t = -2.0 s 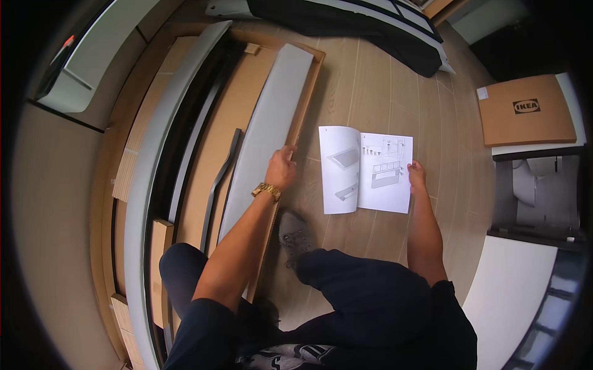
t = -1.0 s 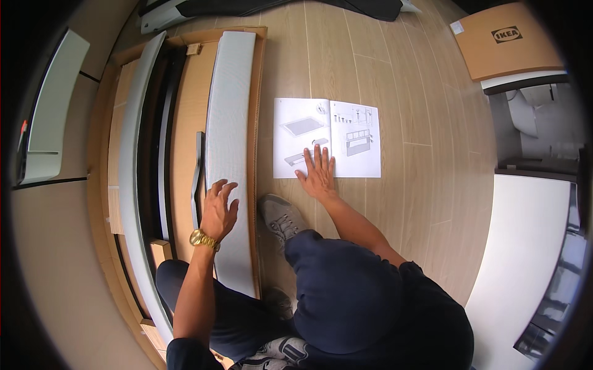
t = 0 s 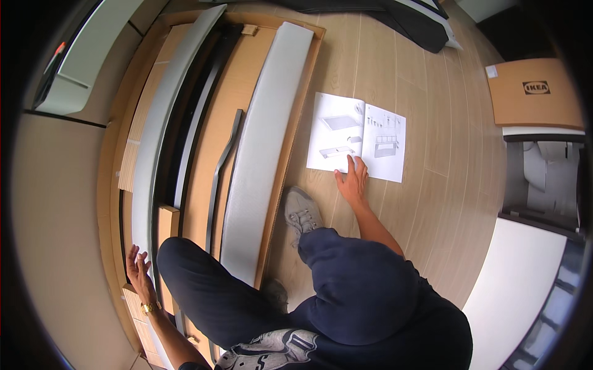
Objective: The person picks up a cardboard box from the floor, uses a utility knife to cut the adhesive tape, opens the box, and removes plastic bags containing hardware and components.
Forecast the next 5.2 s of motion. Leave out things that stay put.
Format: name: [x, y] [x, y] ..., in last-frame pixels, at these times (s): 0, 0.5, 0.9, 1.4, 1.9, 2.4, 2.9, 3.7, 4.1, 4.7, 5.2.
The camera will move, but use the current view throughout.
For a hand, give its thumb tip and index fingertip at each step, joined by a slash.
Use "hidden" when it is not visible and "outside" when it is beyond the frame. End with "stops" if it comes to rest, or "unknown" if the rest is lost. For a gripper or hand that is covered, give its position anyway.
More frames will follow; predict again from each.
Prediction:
white instruction manual: [359, 138] [320, 167] stops
flat brown cardboard box: [168, 227] [168, 227] [168, 227] [168, 261] [170, 262] [173, 248] [175, 252] [170, 264] [168, 272] [166, 301] [157, 328]
left hand: [137, 252]/[134, 243] [206, 268]/[196, 261] [190, 267]/[175, 261] [180, 259]/[166, 245] [177, 288]/[175, 302] [168, 276]/[177, 281] [171, 288]/[180, 291] [177, 297]/[175, 294] [185, 303]/[189, 297] [199, 326]/[207, 316] [193, 350]/[200, 339]
right hand: [337, 171]/[351, 155] [330, 140]/[333, 118] [351, 106]/[345, 85] [367, 105]/[358, 84] [357, 123]/[344, 99] [334, 125]/[321, 103] [347, 135]/[336, 111] [347, 139]/[336, 116] [342, 143]/[328, 120] [297, 178]/[272, 142] [237, 235]/[206, 206]

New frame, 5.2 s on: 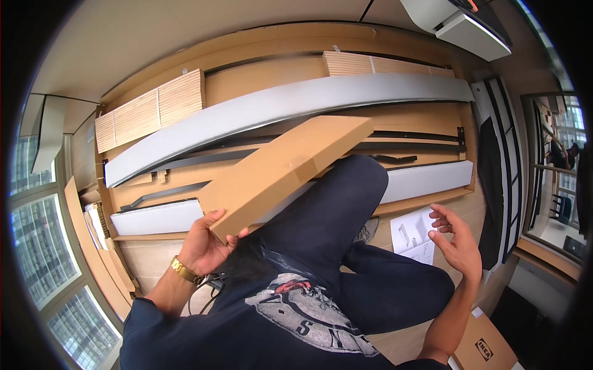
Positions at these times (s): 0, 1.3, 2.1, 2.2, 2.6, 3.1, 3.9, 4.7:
flat brown cardboard box: [283, 173] [370, 162] [317, 156] [318, 135] [292, 137] [290, 117] [307, 70] [305, 65]
clear and orange utility knife: [473, 6] [473, 6] [473, 6] [473, 6] outside [466, 8] [456, 95] [416, 108]
left hand: [222, 209]/[238, 210] [304, 86]/[353, 86] [259, 169]/[273, 146] [260, 173]/[271, 149] [237, 191]/[243, 165] [245, 183]/[249, 156] [260, 126]/[273, 109] [264, 116]/[273, 102]
right hand: [433, 234]/[435, 208] [424, 222]/[423, 217] [444, 143]/[447, 117] [468, 101]/[467, 88] [474, 14]/[473, 5] [472, 10]/[475, 11] [459, 113]/[442, 105] [420, 139]/[431, 107]

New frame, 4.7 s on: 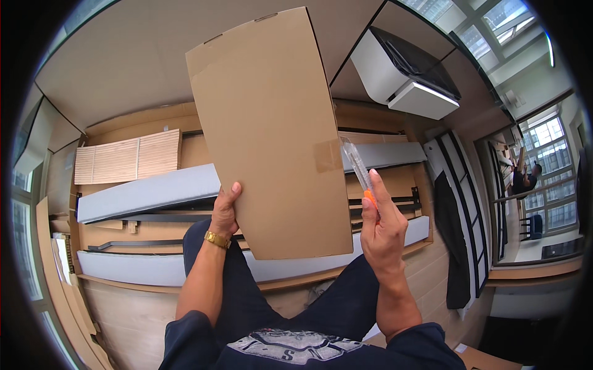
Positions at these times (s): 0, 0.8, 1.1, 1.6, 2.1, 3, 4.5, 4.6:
flat brown cardboard box: [273, 139] [268, 139] [267, 137] [265, 138] [264, 138] [267, 139] [259, 145] [259, 145]
left hand: [236, 183]/[244, 170] [231, 185]/[240, 173] [230, 185]/[238, 171] [228, 186]/[236, 173] [228, 187]/[235, 172] [230, 187]/[236, 173] [219, 186]/[235, 175] [218, 186]/[235, 175]

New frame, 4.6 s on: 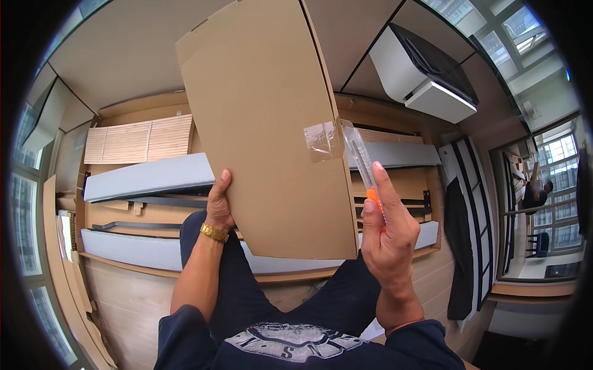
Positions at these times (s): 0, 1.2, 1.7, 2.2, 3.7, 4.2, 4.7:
flat brown cardboard box: [270, 132] [262, 131] [268, 126] [264, 133] [282, 137] [288, 137] [291, 142]
clear and orange utility knife: [362, 166] [358, 193] [404, 158] [455, 81] [447, 74] stops
left hand: [225, 171]/[244, 161] [220, 166]/[241, 158] [221, 169]/[240, 160] [213, 178]/[236, 167] [231, 184]/[244, 169] [237, 188]/[243, 172] [238, 188]/[246, 174]
right hand: [369, 199]/[376, 164] [370, 221]/[379, 189] [410, 169]/[402, 159] [457, 89]/[456, 89] [356, 134]/[350, 106] [371, 141]/[365, 115] [365, 153]/[364, 120]

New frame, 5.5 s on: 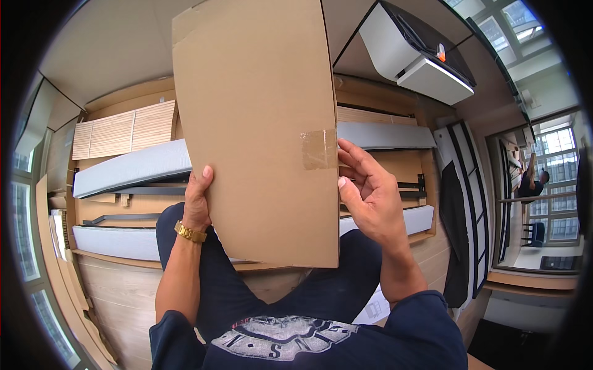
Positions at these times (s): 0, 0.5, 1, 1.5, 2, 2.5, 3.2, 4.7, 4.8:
flat brown cardboard box: [261, 132] [265, 133] [268, 134] [264, 134] [234, 137] [196, 152] [255, 131] [273, 229] [275, 230]
clear and orange utility knife: [441, 53] [441, 53] [441, 53] [441, 53] [441, 53] [432, 53] [414, 127] [276, 293] [279, 292]
left hand: [206, 166]/[220, 153] [206, 170]/[218, 155] [210, 178]/[217, 160] [211, 183]/[216, 166] [178, 182]/[202, 166] [149, 213]/[174, 189] [194, 167]/[222, 155] [279, 194]/[273, 173] [283, 196]/[276, 173]
right hand: [341, 180]/[340, 142] [343, 177]/[342, 148] [346, 189]/[351, 142] [336, 205]/[344, 146] [417, 84]/[414, 75] [437, 58]/[442, 61] [430, 148]/[413, 139] [284, 307]/[291, 290] [286, 306]/[293, 289]

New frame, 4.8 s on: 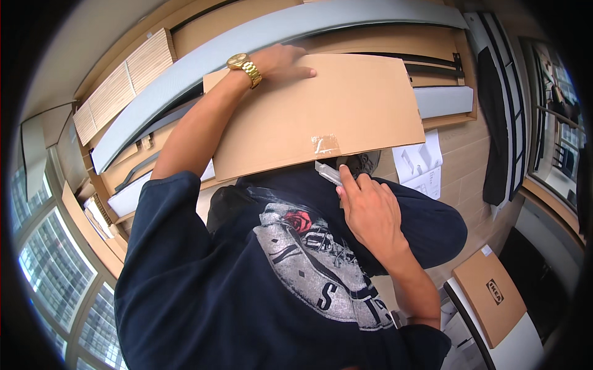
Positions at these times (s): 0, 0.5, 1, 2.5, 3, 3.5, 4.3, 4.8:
flat brown cardboard box: [313, 111] [318, 111] [318, 114] [320, 110] [329, 114] [328, 114] [273, 130] [269, 138]
clear and orange utility knife: [332, 176] [349, 186] [346, 176] [332, 165] [410, 155] [472, 61] hidden hidden
left hand: [315, 72]/[300, 52] [324, 75]/[313, 53] [333, 78]/[326, 61] [336, 77]/[329, 58] [323, 76]/[315, 59] [309, 82]/[307, 67] [211, 140]/[205, 115] [208, 169]/[195, 145]
right hand: [341, 191]/[346, 171] [356, 192]/[341, 169] [359, 193]/[345, 160] [362, 173]/[351, 156] [411, 174]/[403, 135] [473, 64]/[464, 53] unknown

